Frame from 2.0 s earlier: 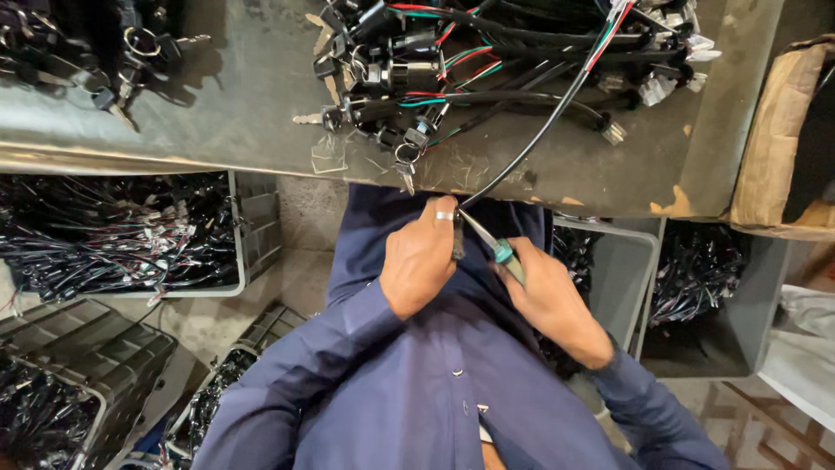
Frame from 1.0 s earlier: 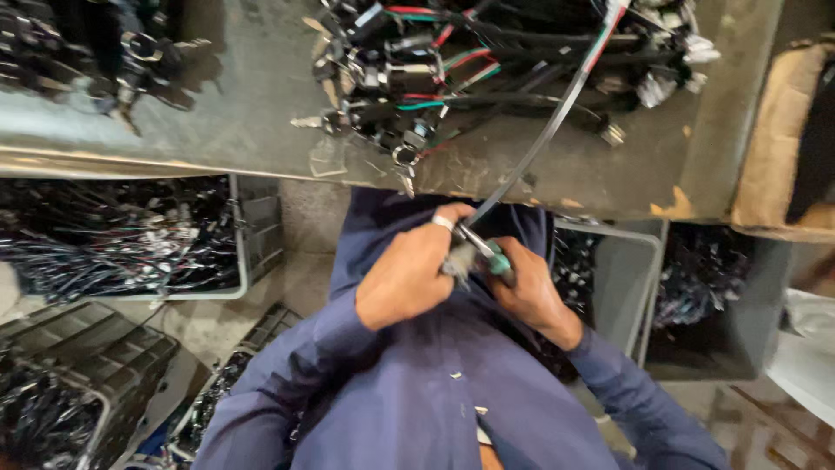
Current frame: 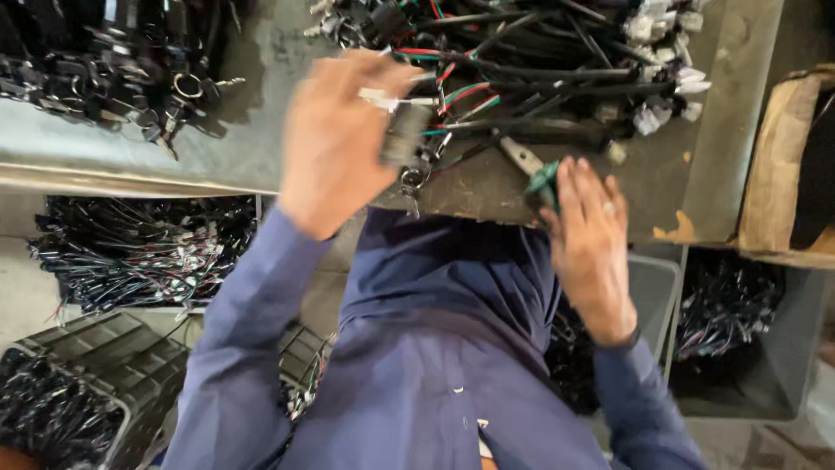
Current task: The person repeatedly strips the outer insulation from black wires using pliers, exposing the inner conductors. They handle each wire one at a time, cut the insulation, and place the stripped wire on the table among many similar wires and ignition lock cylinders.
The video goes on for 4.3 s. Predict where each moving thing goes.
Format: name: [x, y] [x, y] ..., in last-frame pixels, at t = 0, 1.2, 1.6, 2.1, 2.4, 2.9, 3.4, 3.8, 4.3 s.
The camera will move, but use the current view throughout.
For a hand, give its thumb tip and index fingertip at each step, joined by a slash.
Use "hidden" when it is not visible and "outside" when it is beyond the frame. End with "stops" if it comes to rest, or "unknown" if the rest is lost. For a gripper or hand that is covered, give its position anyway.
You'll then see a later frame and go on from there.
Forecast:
teal-handled long-nose pliers: [541, 179] [560, 158] [560, 158] [560, 158] [560, 158] [560, 158] [560, 158] [560, 158] [565, 175]
ignition switch with black cable: hidden [594, 267] [562, 210] [569, 237] [572, 241] [525, 201] [532, 210] [586, 259] [520, 182]
left hand: [385, 131]/[391, 85] [530, 302]/[541, 282] [491, 265]/[503, 244] [494, 267]/[497, 231] [479, 278]/[503, 244] [482, 241]/[490, 212] [498, 263]/[502, 213] [531, 275]/[533, 238] [485, 235]/[480, 215]
right hand: [550, 214]/[566, 168] [769, 223]/[698, 228] [528, 223]/[505, 230] [506, 255]/[539, 213] [505, 256]/[526, 201] [496, 278]/[497, 235] [485, 288]/[492, 246] [513, 270]/[516, 264] [557, 201]/[594, 181]

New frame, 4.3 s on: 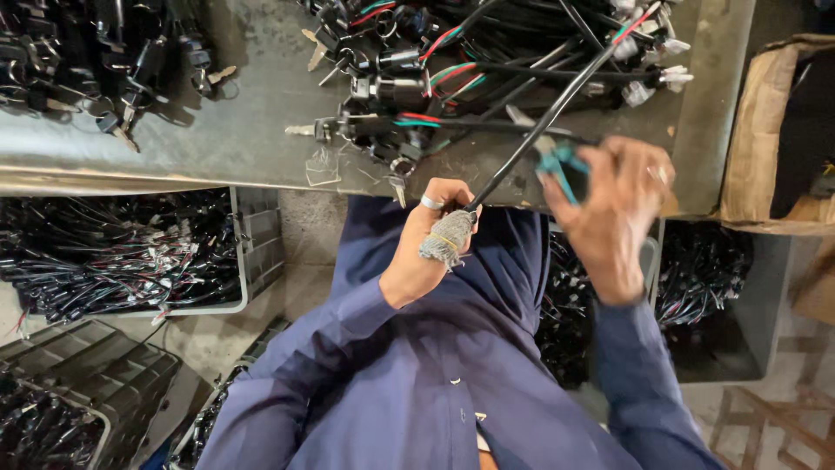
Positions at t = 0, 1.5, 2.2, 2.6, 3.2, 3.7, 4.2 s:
teal-handled long-nose pliers: [553, 155] [573, 227] [520, 251] [514, 250] [499, 257] [492, 265] [516, 260]
ignition switch with black cable: [509, 164] [482, 140] [506, 223] [493, 193] [495, 189] [502, 190] [475, 161]
left hand: [475, 221]/[469, 200] [436, 187]/[444, 184] [470, 256]/[478, 228] [466, 255]/[468, 237] [440, 248]/[443, 216] [456, 262]/[461, 225] [417, 259]/[419, 205]
right hand: [546, 182]/[582, 160] [550, 255]/[555, 237] [530, 267]/[517, 226] [531, 263]/[522, 241] [506, 270]/[509, 255] [488, 272]/[495, 261] [500, 264]/[511, 244]

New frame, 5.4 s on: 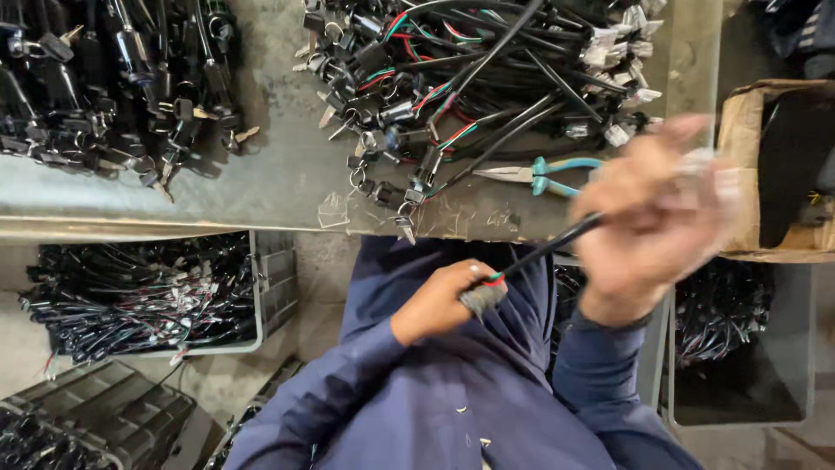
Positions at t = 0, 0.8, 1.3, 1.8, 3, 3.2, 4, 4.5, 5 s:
teal-handled long-nose pliers: [540, 175] [540, 175] [540, 175] [540, 175] [540, 175] [567, 203] [512, 264] [507, 277] [519, 282]
ignition switch with black cable: [538, 253] [538, 232] [539, 246] [507, 207] [516, 191] [490, 185] [491, 237] [485, 220] [486, 217]
left hand: [499, 298]/[505, 283] [481, 287]/[490, 265] [476, 286]/[481, 244] [474, 250]/[474, 228] [478, 239]/[476, 226] [452, 222]/[453, 215] [464, 274]/[473, 245] [467, 282]/[463, 268] [469, 283]/[465, 261]
right hand: [733, 154]/[687, 172] [511, 260]/[499, 252] [496, 269]/[525, 216] [504, 270]/[499, 240] [539, 204]/[566, 171] [559, 219]/[591, 200] [527, 286]/[515, 253] [529, 299]/[514, 264] [521, 299]/[514, 269]

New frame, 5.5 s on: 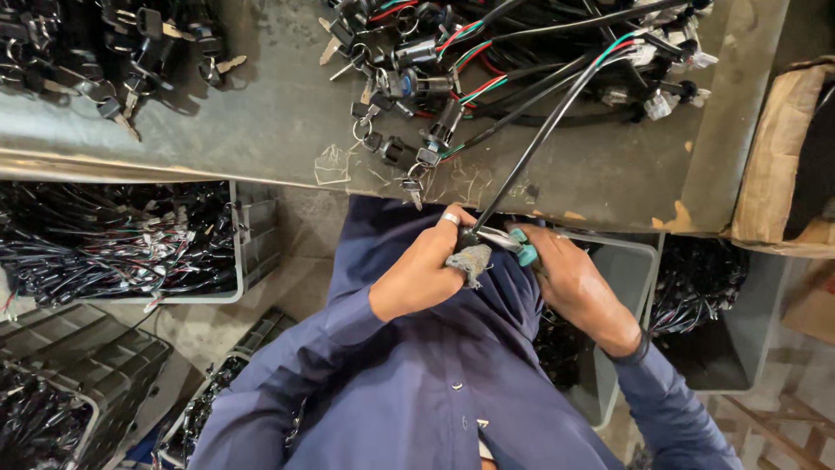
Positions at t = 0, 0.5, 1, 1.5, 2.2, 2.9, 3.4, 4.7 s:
teal-handled long-nose pliers: [519, 245] [506, 258] [493, 262] [527, 271] [560, 159] [589, 147] [611, 138] [611, 138]
ignition switch with black cable: [508, 185] [511, 173] [512, 179] [552, 234] hidden hidden hidden hidden
ignition switch with black cable: hidden hidden hidden hidden hidden [585, 233] [616, 271] [563, 235]
left hand: [481, 257]/[476, 233] [450, 233]/[450, 215] [446, 245]/[451, 212] [498, 301]/[525, 258] outside [537, 294]/[553, 273] [555, 302]/[564, 282] [477, 264]/[517, 210]
right hand: [529, 264]/[517, 227] [508, 270]/[515, 252] [489, 278]/[496, 249] [507, 267]/[505, 245] [552, 198]/[582, 155] [732, 77]/[605, 59] [817, 244]/[716, 252] [521, 239]/[527, 227]

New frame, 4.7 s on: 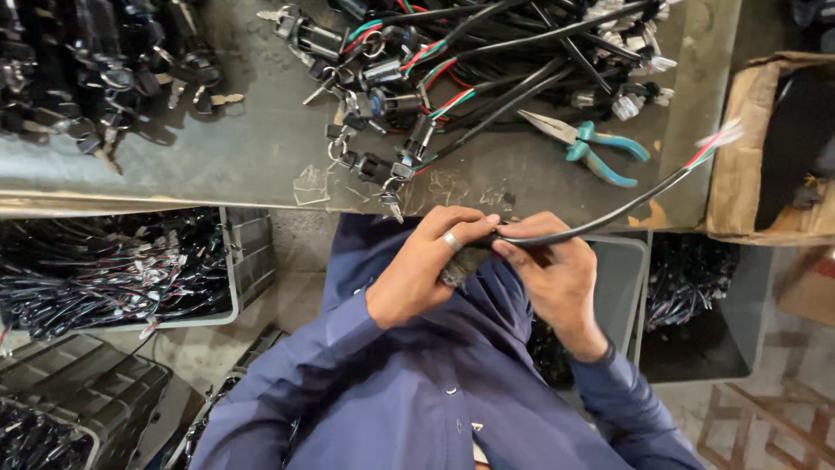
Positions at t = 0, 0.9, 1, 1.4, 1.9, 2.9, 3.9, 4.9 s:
teal-handled long-nose pliers: [582, 141] [582, 141] [582, 141] [582, 141] [605, 205] [505, 258] [492, 262] [493, 273]
ignition switch with black cable: [541, 240] [509, 217] [508, 222] [529, 239] [481, 168] [485, 197] [482, 193] [512, 228]
left hand: [460, 274]/[493, 219] [472, 244]/[476, 207] [471, 253]/[479, 210] [472, 245]/[489, 227] [447, 217]/[449, 204] [446, 272]/[457, 226] [438, 269]/[435, 239] [467, 303]/[483, 251]
right hand: [502, 246]/[507, 234] [480, 274]/[475, 236] [486, 275]/[479, 240] [488, 274]/[481, 257] [569, 229]/[605, 208] [515, 282]/[498, 237] [495, 272]/[490, 252] [483, 273]/[473, 256]

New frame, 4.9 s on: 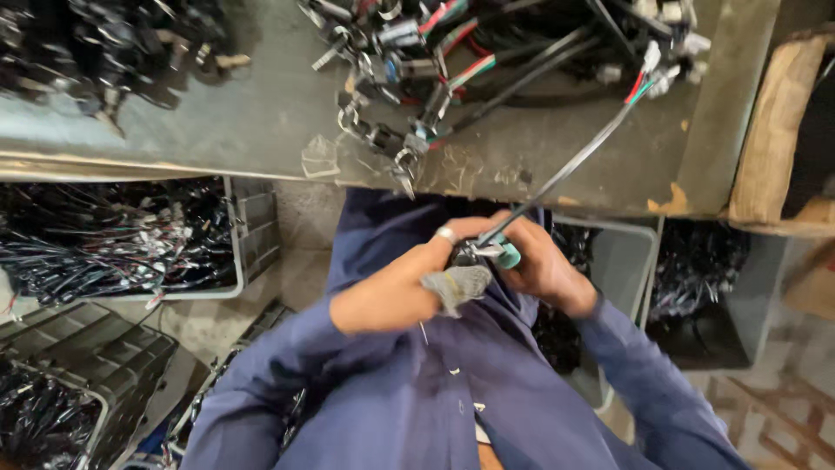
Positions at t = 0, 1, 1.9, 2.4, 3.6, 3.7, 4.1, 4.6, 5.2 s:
teal-handled long-nose pliers: [504, 253] [550, 120] [553, 121] [553, 121] [553, 121] [553, 121] [553, 121] [554, 131] [516, 249]
ignition switch with black cable: hidden hidden [621, 239] [571, 179] [519, 150] [526, 156] [559, 213] [521, 138] [527, 218]
left hand: [478, 282]/[497, 229] outside [540, 269]/[549, 249] [498, 242]/[515, 213] [473, 194]/[476, 168] [478, 217]/[488, 165] [529, 258]/[535, 212] [479, 194]/[474, 173] [483, 232]/[498, 214]
right hand: [494, 253]/[485, 235] [573, 151]/[574, 118] outside/[812, 188] [541, 200]/[531, 194] [495, 238]/[492, 199] [487, 248]/[490, 206] [524, 265]/[517, 240] [555, 161]/[591, 118] [526, 276]/[515, 227]

